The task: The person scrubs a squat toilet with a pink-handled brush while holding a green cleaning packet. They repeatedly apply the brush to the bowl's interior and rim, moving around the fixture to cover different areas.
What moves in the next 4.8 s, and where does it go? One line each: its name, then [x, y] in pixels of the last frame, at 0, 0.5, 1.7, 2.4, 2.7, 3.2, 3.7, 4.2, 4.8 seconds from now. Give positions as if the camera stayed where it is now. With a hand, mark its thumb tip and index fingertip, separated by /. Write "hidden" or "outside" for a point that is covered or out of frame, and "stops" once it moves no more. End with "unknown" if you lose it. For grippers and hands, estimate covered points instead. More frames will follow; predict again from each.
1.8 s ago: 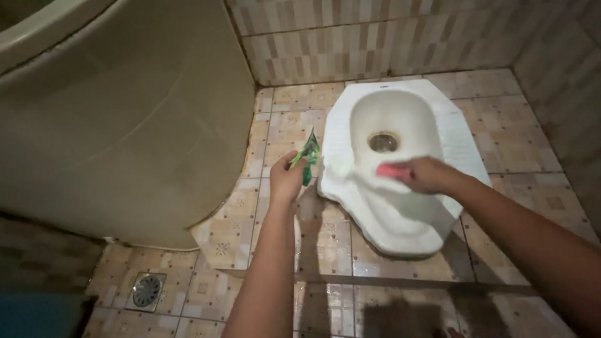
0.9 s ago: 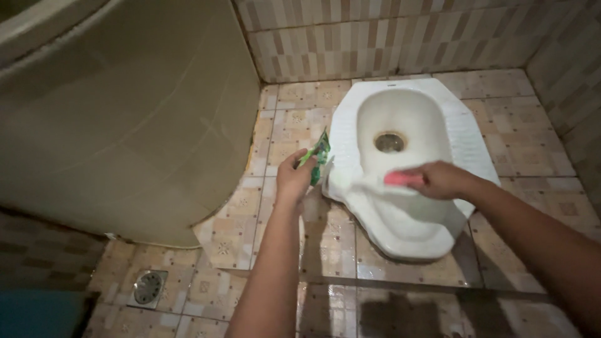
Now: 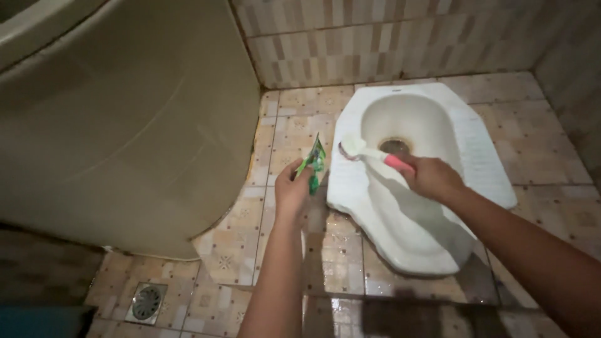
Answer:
white toilet brush with pink handle: [385, 159] [389, 162] [376, 159] [382, 164] [384, 182] [388, 177] [386, 169] [388, 166] [387, 176]
green cleaning liquid packet: [314, 163] [315, 164] [317, 165] [317, 169] [318, 166] [344, 109] [351, 87] [350, 85] [343, 60]
left hand: [309, 167]/[303, 159] [311, 168]/[304, 161] [311, 171]/[305, 164] [306, 164]/[312, 169] [315, 155]/[318, 163] [342, 108]/[332, 114] [340, 91]/[337, 91] [340, 91]/[338, 90] [337, 75]/[332, 73]
right hand: [391, 168]/[393, 168] [400, 174]/[400, 169] [386, 162]/[386, 157] [391, 168]/[386, 165] [399, 189]/[386, 174] [396, 184]/[386, 170] [406, 181]/[391, 167] [408, 177]/[389, 163] [412, 181]/[395, 170]

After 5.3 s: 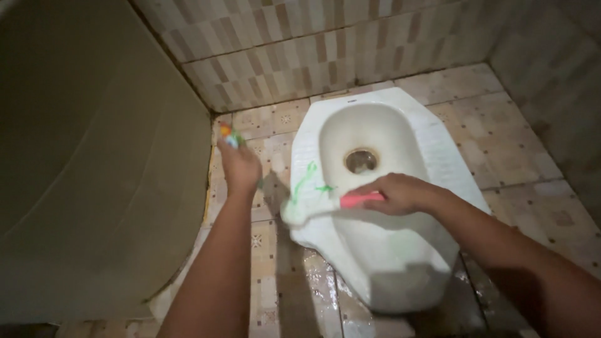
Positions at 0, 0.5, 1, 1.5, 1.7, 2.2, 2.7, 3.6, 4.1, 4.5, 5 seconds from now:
white toilet brush with pink handle: [341, 202] [342, 176] [358, 203] [370, 197] [363, 187] [350, 190] [336, 205] [359, 179] [356, 192] [357, 205] [363, 197]
green cleaning liquid packet: [234, 143] [237, 203] [245, 249] [247, 247] [238, 245] [239, 251] [238, 247] [249, 248] [252, 257] [262, 255] [255, 254]
left hand: [243, 146]/[226, 136] [233, 190]/[225, 187] [253, 238]/[260, 242] [262, 244]/[259, 252] [257, 242]/[246, 247] [255, 256]/[240, 258] [255, 258]/[237, 253] [261, 261]/[241, 251] [265, 264]/[247, 254] [271, 265]/[251, 251] [267, 262]/[245, 253]
right hand: [367, 206]/[349, 195] [348, 182]/[350, 177] [378, 211]/[368, 198] [388, 209]/[380, 195] [381, 194]/[379, 185] [362, 194]/[365, 190] [354, 212]/[342, 196] [366, 187]/[364, 183] [372, 200]/[368, 192] [379, 212]/[365, 198] [382, 205]/[367, 195]

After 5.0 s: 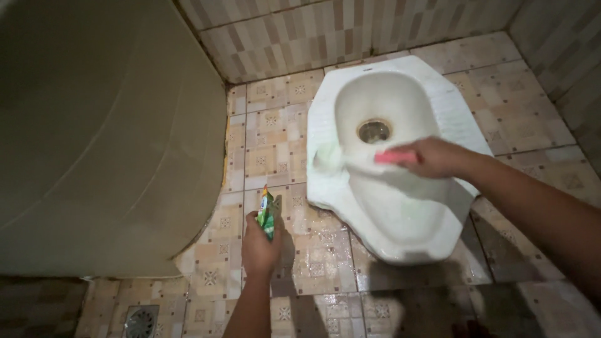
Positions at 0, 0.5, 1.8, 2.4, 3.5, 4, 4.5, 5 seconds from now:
white toilet brush with pink handle: [375, 158] [380, 154] [363, 130] [370, 163] [378, 179] [387, 171] [382, 149] [373, 162]
left hand: [279, 221]/[256, 212] [272, 223]/[252, 210] [269, 219]/[256, 210] [277, 223]/[259, 213] [272, 227]/[253, 210] [269, 232]/[254, 210] [272, 231]/[257, 211] [280, 226]/[262, 213]
right hand: [393, 164]/[378, 156] [395, 161]/[385, 151] [377, 141]/[371, 130] [379, 166]/[378, 167] [402, 182]/[386, 172] [412, 180]/[394, 167] [402, 163]/[392, 148] [389, 170]/[377, 163]

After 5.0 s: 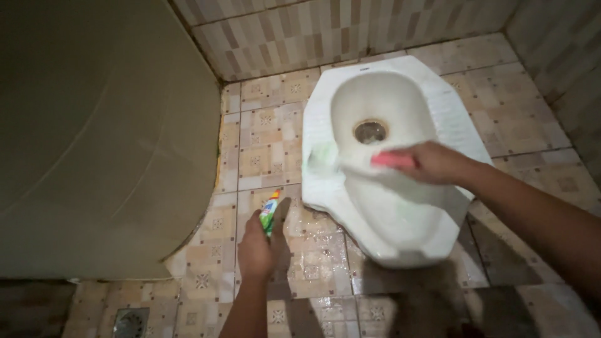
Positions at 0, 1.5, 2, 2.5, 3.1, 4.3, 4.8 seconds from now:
white toilet brush with pink handle: [371, 160] [358, 129] [350, 138] [345, 180] [367, 162] [400, 151] [390, 157]
green cleaning liquid packet: [269, 214] [257, 214] [264, 216] [268, 218] [265, 218] [282, 206] [279, 207]
left hand: [276, 224]/[257, 210] [258, 235]/[246, 212] [262, 238]/[250, 214] [263, 243]/[252, 218] [261, 243]/[250, 218] [280, 227]/[269, 205] [286, 222]/[266, 206]
right hand: [388, 168]/[375, 160] [368, 136]/[370, 138] [364, 146]/[364, 135] [361, 181]/[353, 169] [385, 164]/[381, 153] [418, 173]/[427, 169] [408, 172]/[420, 173]

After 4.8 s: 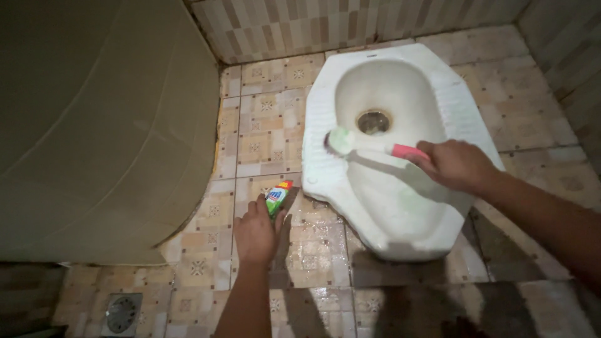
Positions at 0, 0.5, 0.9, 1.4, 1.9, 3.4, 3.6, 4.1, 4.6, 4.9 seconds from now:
white toilet brush with pink handle: [391, 149] [387, 143] [374, 173] [379, 140] [387, 130] [397, 150] [405, 157] [359, 178] [354, 176] [348, 171]
green cleaning liquid packet: [276, 199] [269, 206] [275, 207] [272, 204] [272, 206] [265, 195] [255, 183] [265, 192] [268, 188] [262, 191]
left hand: [283, 214]/[263, 198] [273, 219]/[257, 204] [273, 219]/[258, 206] [273, 218]/[258, 205] [274, 221]/[258, 206] [269, 215]/[252, 193] [272, 202]/[244, 189] [272, 200]/[250, 192] [268, 200]/[249, 189] [263, 204]/[245, 169]
right hand: [408, 165]/[421, 165] [404, 159]/[410, 163] [393, 178]/[395, 169] [395, 153]/[408, 159] [403, 150]/[419, 151] [415, 158]/[426, 166] [423, 166]/[438, 168] [377, 180]/[388, 178] [368, 176]/[380, 184] [364, 173]/[350, 160]

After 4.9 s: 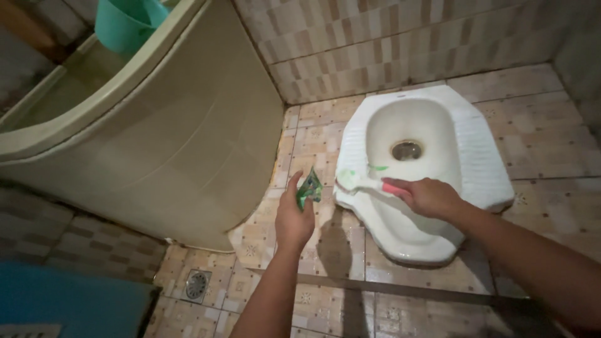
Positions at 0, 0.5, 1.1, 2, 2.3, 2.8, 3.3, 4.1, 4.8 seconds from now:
white toilet brush with pink handle: [382, 186] [386, 192] [396, 179] [434, 176] [465, 193] [474, 173] [457, 201] [451, 209] [447, 227]
green cleaning liquid packet: [309, 189] [316, 191] [313, 204] [335, 199] [345, 190] [369, 186] [364, 193] [372, 198] [371, 208]
left hand: [308, 198]/[298, 172] [319, 206]/[316, 186] [321, 222]/[315, 201] [344, 207]/[338, 192] [349, 199]/[348, 183] [372, 193]/[373, 175] [369, 198]/[369, 178] [368, 211]/[381, 192] [367, 223]/[380, 202]
right hand: [395, 188]/[386, 178] [400, 195]/[390, 184] [411, 183]/[405, 175] [450, 190]/[449, 184] [478, 221]/[482, 204] [492, 191]/[488, 183] [474, 206]/[472, 200] [460, 221]/[460, 213] [460, 234]/[462, 229]

